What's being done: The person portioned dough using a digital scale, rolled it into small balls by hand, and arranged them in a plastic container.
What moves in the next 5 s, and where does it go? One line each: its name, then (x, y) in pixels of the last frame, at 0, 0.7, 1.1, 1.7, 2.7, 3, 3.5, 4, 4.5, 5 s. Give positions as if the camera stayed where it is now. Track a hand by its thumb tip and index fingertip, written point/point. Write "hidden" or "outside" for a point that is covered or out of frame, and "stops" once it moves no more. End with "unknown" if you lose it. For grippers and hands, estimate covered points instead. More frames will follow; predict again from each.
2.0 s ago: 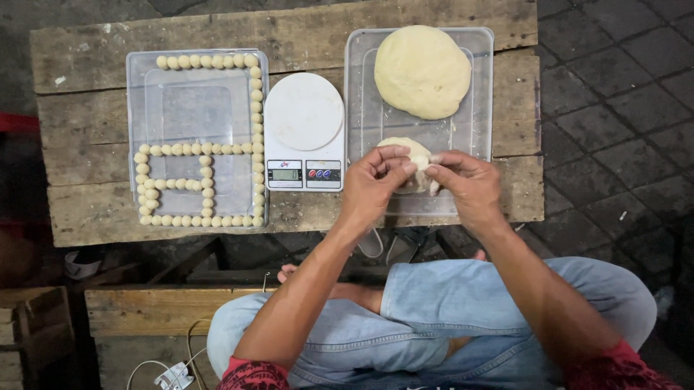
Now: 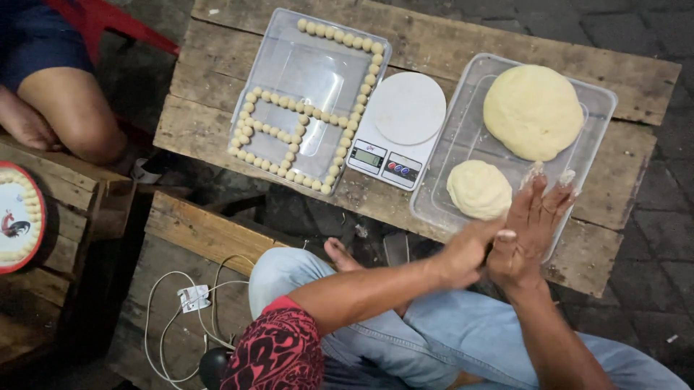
small dough ball: hidden (367, 159) (233, 146) (241, 147) (256, 135) stops
left hand: (503, 246)/(511, 223) (377, 166)/(375, 151) (237, 147)/(228, 140) (245, 149)/(235, 144) (255, 138)/(254, 132) (262, 141)/(249, 131) (256, 140)/(248, 144) (222, 146)/(222, 139) (250, 146)/(234, 136) (247, 142)/(237, 141)
right hand: (492, 230)/(519, 186) (508, 214)/(525, 170) (496, 209)/(508, 170) (488, 205)/(496, 173) (479, 202)/(494, 174) (479, 202)/(495, 174) (476, 202)/(493, 175) (478, 199)/(494, 175) (472, 199)/(490, 177) (472, 199)/(490, 176)

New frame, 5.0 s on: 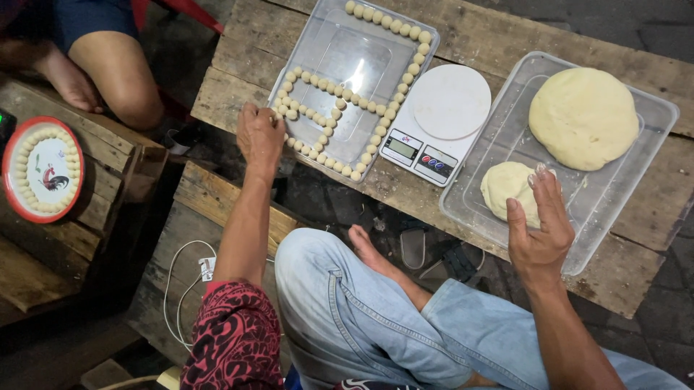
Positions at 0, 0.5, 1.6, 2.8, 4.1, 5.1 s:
smaller pale dough lump: (510, 192) (510, 192) (510, 192) (510, 192) (528, 196) (526, 184)
small dough ball: (275, 117) (269, 106) (291, 124) (300, 118) stops
left hand: (281, 121)/(271, 118) (268, 106)/(266, 104) (298, 127)/(288, 119) (299, 132)/(280, 109) (503, 212)/(516, 163) (506, 223)/(539, 196)
right hand: (512, 200)/(535, 178) (511, 200)/(535, 178) (508, 201)/(529, 180) (510, 201)/(527, 181) (533, 216)/(562, 200) (540, 216)/(548, 206)

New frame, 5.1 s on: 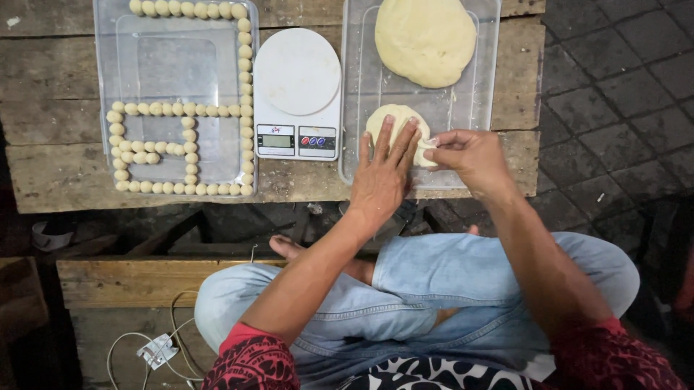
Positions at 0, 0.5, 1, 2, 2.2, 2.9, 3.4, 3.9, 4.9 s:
small dough piece / ball: (427, 149) (424, 130) (406, 124) (415, 134) (415, 133) (418, 142) (425, 137) (430, 132) (414, 132)
left hand: (404, 170)/(419, 133) (427, 158)/(411, 119) (406, 136)/(396, 113) (417, 147)/(407, 118) (413, 140)/(409, 126) (406, 135)/(407, 132) (415, 143)/(412, 135) (410, 145)/(409, 137) (403, 147)/(400, 126)
right hand: (427, 153)/(430, 140) (449, 129)/(439, 118) (429, 156)/(424, 113) (425, 136)/(426, 123) (424, 135)/(421, 122) (416, 148)/(422, 133) (421, 138)/(430, 128) (438, 128)/(445, 121) (421, 133)/(424, 122)

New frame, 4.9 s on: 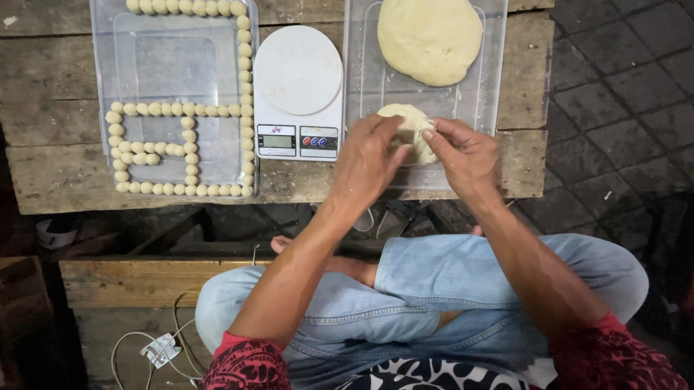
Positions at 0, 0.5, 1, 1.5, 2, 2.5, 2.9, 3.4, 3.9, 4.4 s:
smaller pale dough lump: (406, 134) (406, 134) (406, 134) (406, 134) (389, 133) (407, 152) (391, 149) (412, 145) (404, 160) (658, 134)
small dough piece / ball: (419, 130) (404, 126) (324, 88) (303, 88) stops
left hand: (407, 146)/(405, 124) (405, 133)/(403, 115) (331, 90)/(322, 80) (292, 104)/(291, 59) (383, 185)/(383, 176) (374, 179)/(381, 181) (376, 179)/(378, 177) (372, 179)/(379, 178) (377, 184)/(379, 177) (380, 188)/(372, 191)
right hand: (426, 131)/(429, 119) (430, 149)/(413, 125) (467, 117)/(442, 111) (442, 124)/(434, 113) (375, 159)/(363, 134) (393, 185)/(418, 146) (392, 186)/(367, 169) (385, 166)/(426, 132) (398, 186)/(400, 139) (600, 160)/outside

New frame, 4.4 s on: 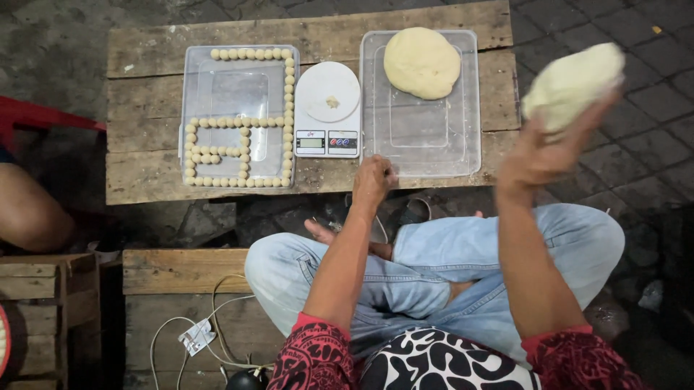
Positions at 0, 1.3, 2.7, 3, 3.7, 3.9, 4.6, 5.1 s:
smaller pale dough lump: (573, 87) (407, 132) stops
left hand: (392, 176)/(386, 178) (339, 103)/(326, 89) (422, 117)/(433, 130) (430, 145)/(441, 143) (424, 167)/(429, 159) (403, 168)/(405, 166) (425, 156)/(427, 155) (407, 123)/(416, 123)
right hand: (540, 108)/(601, 98) (433, 118)/(435, 109) (427, 130)/(422, 97) (428, 131)/(428, 90) (415, 135)/(408, 94) (396, 154)/(387, 108) (401, 155)/(390, 113) (400, 137)/(390, 100)

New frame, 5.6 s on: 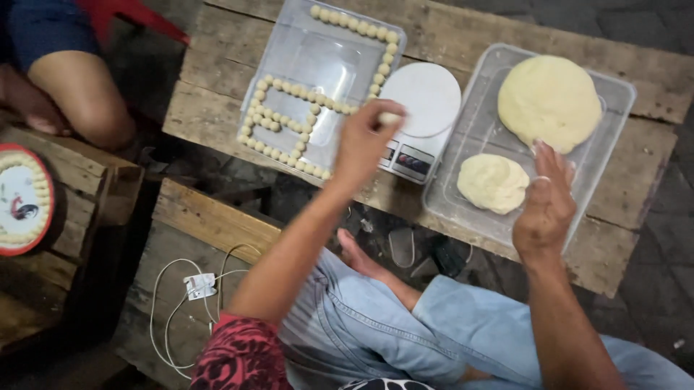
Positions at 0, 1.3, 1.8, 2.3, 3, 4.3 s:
small dough piece / ball: (388, 118) (278, 132) (283, 128) stops
small irregular dough piece: hidden hidden hidden hidden (524, 185) (426, 108)
left hand: (400, 123)/(399, 111) (284, 134)/(275, 125) (359, 171)/(348, 142) (483, 203)/(508, 172) (489, 212)/(508, 173) (413, 100)/(410, 86)
right hand: (539, 177)/(533, 147) (514, 172)/(515, 156) (512, 185)/(534, 166) (517, 187)/(532, 177) (524, 185)/(538, 180) (526, 166)/(522, 154)

